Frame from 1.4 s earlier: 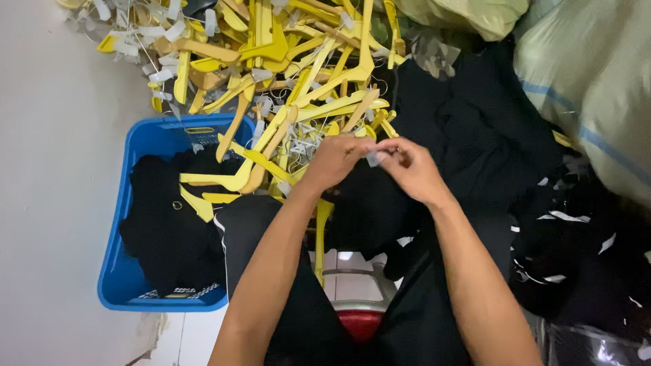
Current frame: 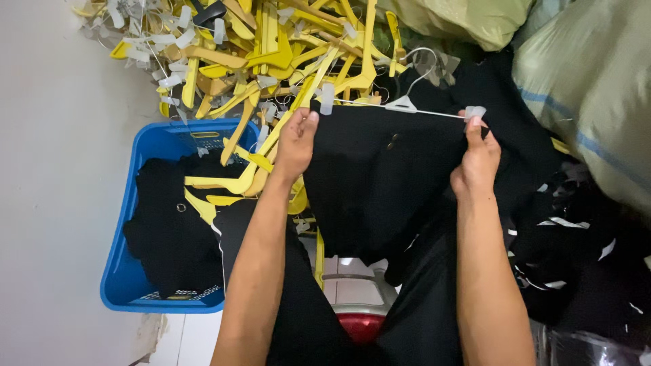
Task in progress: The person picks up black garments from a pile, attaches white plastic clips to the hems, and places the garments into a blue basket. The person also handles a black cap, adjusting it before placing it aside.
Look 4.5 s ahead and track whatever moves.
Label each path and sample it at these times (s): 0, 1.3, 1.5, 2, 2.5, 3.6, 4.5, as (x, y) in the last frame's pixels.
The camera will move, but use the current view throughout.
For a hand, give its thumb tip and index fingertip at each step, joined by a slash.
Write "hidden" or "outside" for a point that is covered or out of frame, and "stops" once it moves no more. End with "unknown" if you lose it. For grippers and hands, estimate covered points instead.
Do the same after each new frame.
black buttoned shorts: (378, 178) (378, 185) (379, 185) (379, 187) (373, 188) (365, 209) (366, 199)
white wire clip hanger: (402, 107) (395, 116) (396, 117) (396, 118) (394, 127) (396, 152) (395, 141)
left hand: (317, 116)/(320, 123) (310, 123)/(312, 115) (310, 125)/(314, 114) (309, 128)/(316, 117) (322, 135)/(328, 128) (361, 161)/(359, 153) (358, 149)/(356, 138)
right hand: (477, 117)/(465, 114) (465, 122)/(453, 123) (466, 122)/(454, 123) (468, 121)/(456, 121) (443, 129)/(485, 115) (378, 164)/(376, 147) (398, 145)/(399, 129)

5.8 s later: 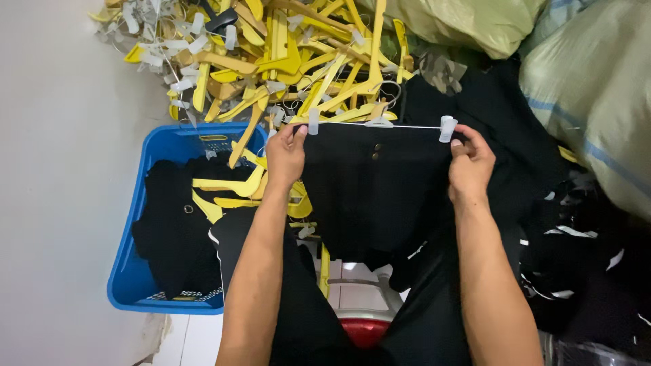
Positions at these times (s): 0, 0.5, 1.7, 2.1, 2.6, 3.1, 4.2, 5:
black buttoned shorts: (374, 191) (377, 191) (368, 200) (382, 192) (486, 133) (438, 149) (465, 133) (455, 120)
white wire clip hanger: (379, 123) (382, 124) (380, 138) (397, 129) (598, 77) (492, 93) (553, 77) (571, 70)
left hand: (305, 128)/(307, 125) (304, 130)/(309, 124) (311, 128)/(314, 125) (296, 127)/(329, 120) (389, 233)/(376, 187) (390, 224)/(371, 189) (353, 197)/(335, 195) (320, 168)/(338, 139)
right hand: (453, 138)/(455, 125) (456, 143)/(454, 128) (430, 164)/(420, 153) (452, 153)/(446, 146) (562, 137)/(546, 113) (515, 151)/(495, 131) (548, 136)/(534, 116) (553, 134)/(536, 114)

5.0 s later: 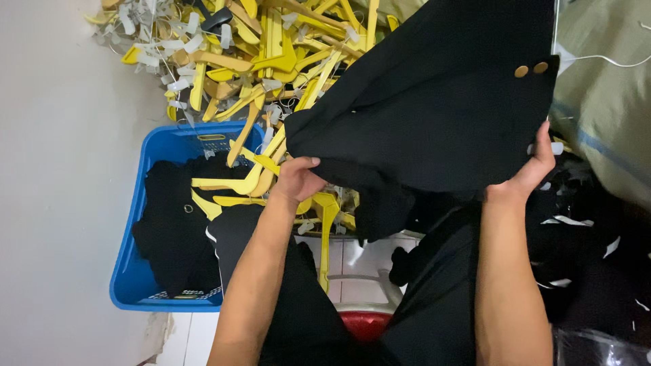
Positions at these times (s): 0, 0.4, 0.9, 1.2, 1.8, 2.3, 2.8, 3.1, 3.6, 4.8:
black buttoned shorts: (448, 112) (437, 108) (435, 112) (445, 116) (436, 127) (423, 125) (408, 121) (365, 116) (273, 151) (197, 227)
white wire clip hanger: (561, 59) (557, 58) (530, 60) (542, 61) (515, 64) (487, 74) (498, 78) (469, 82) (337, 126) (73, 253)
left hand: (315, 162)/(332, 133) (313, 153)/(314, 122) (335, 152)/(313, 159) (343, 187)/(310, 162) (370, 196)/(332, 153) (354, 168)/(341, 157) (321, 127)/(335, 119) (267, 125)/(291, 101) (183, 171)/(193, 142) (187, 281)/(203, 279)
right hand: (545, 124)/(528, 104) (541, 122)/(526, 99) (529, 124)/(515, 106) (535, 123)/(522, 104) (513, 123)/(497, 107) (492, 133)/(472, 119) (497, 137)/(475, 121) (466, 142)/(443, 128) (372, 174)/(357, 159) (211, 240)/(214, 233)

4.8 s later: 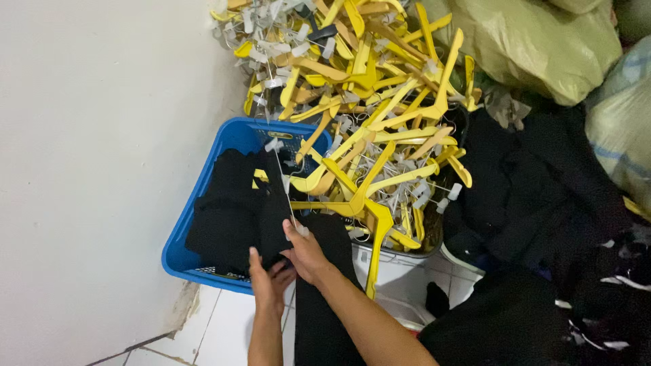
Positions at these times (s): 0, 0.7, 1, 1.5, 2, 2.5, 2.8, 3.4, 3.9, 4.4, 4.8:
black buttoned shorts: (273, 208) (241, 201) (239, 213) (246, 210) stops
white wire clip hanger: (286, 185) (306, 181) (306, 181) (290, 213) (290, 206) stops
golden yellow hanger: (354, 208) (354, 208) (354, 208) (378, 206) (449, 217) (470, 213) (462, 216) (455, 225) (470, 212) (498, 212) (425, 209)
pale yellow hanger: (307, 184) (307, 184) (307, 184) (307, 184) (307, 184) (352, 184) (355, 173) (370, 166) (372, 168) (378, 202) (388, 201)
natural wooden hanger: (322, 186) (322, 186) (322, 186) (322, 186) (322, 186) (366, 182) (367, 173) (373, 156) (387, 158) (383, 195) (398, 201)
left hand: (254, 255)/(261, 259) (240, 217)/(223, 200) (262, 247)/(239, 231) (282, 240)/(276, 237) (333, 202)/(317, 197) (371, 196)/(363, 199) (371, 191)/(364, 188) (374, 189)/(373, 193) (368, 196)/(366, 175) (388, 236)/(378, 218) (398, 233)/(389, 224)
right hand: (289, 222)/(286, 217) (286, 228)/(287, 221) (289, 234)/(286, 228) (365, 221)/(366, 200) (438, 220)/(443, 204) (462, 207)/(470, 195) (453, 210)/(465, 189) (442, 220)/(455, 193) (460, 211)/(482, 191) (485, 205)/(517, 190) (410, 219)/(416, 193)

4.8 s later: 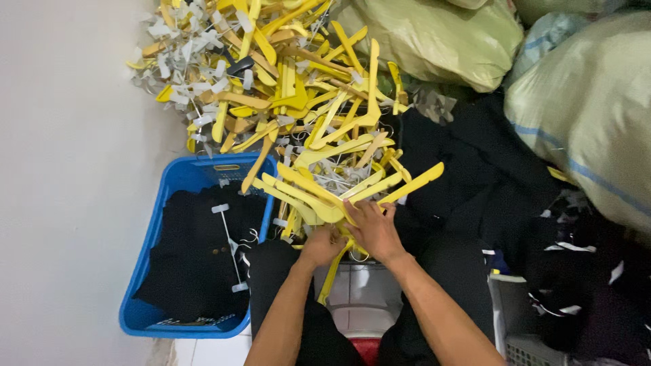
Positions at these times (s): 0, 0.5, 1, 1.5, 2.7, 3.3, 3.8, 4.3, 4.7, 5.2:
golden yellow hanger: (361, 213) (332, 213) (346, 210) (366, 142) (372, 137) stops
pale yellow hanger: (331, 211) (328, 200) (336, 190) (354, 125) (358, 120) stops
natural wooden hanger: (341, 209) (339, 209) (350, 205) (373, 140) (378, 141) stops
bright yellow hanger: (347, 242) (347, 242) (347, 242) (347, 242) (347, 242) (347, 242) (347, 242) (345, 229) (350, 230) (348, 224)
wire hanger with translucent clips: hidden hidden hidden (385, 191) (385, 191) (385, 191) (369, 204) (367, 203) (371, 201) (377, 201)
left hand: (346, 241)/(336, 234) (323, 214)/(331, 226) (331, 214)/(327, 231) (336, 144)/(334, 164) (327, 188)/(321, 174) (321, 194)/(317, 186) (318, 230)/(310, 229) (337, 225)/(334, 223) (349, 218)/(351, 203) (354, 202)/(351, 200)
right hand: (347, 227)/(346, 201) (336, 235)/(328, 208) (391, 187)/(391, 171) (431, 177)/(439, 160) (410, 228)/(410, 219) (391, 217)/(390, 204) (377, 214)/(382, 206) (377, 205)/(382, 209) (383, 212)/(386, 217) (394, 213)/(394, 216)

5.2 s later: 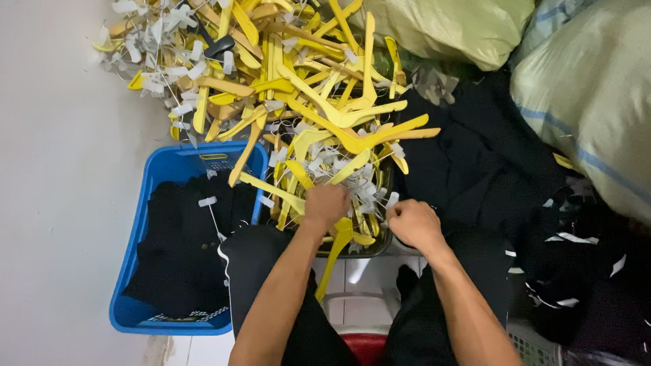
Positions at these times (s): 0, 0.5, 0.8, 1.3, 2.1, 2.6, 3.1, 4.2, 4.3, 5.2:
bright yellow hanger: (344, 230) (344, 230) (344, 230) (344, 230) (344, 230) (331, 242) (315, 234) (310, 224) stops
wire hanger with translucent clips: (372, 198) (369, 203) (366, 203) (367, 200) (370, 189) (375, 187) (374, 187) (368, 189) (368, 189) (362, 180)
left hand: (348, 199)/(346, 197) (338, 175)/(330, 174) (357, 182)/(336, 156) (356, 186)/(346, 183) (349, 193)/(342, 180) (347, 222)/(341, 227) (331, 193)/(328, 199) (341, 200)/(337, 193) (343, 202)/(340, 194) (330, 171)/(325, 167)
right hand: (390, 211)/(391, 214) (388, 221)/(388, 228) (371, 226)/(377, 229) (378, 216)/(377, 219) (389, 182)/(385, 199) (404, 179)/(399, 188) (403, 180)/(397, 188) (390, 181)/(381, 194) (390, 182)/(382, 194) (386, 184)/(391, 174)

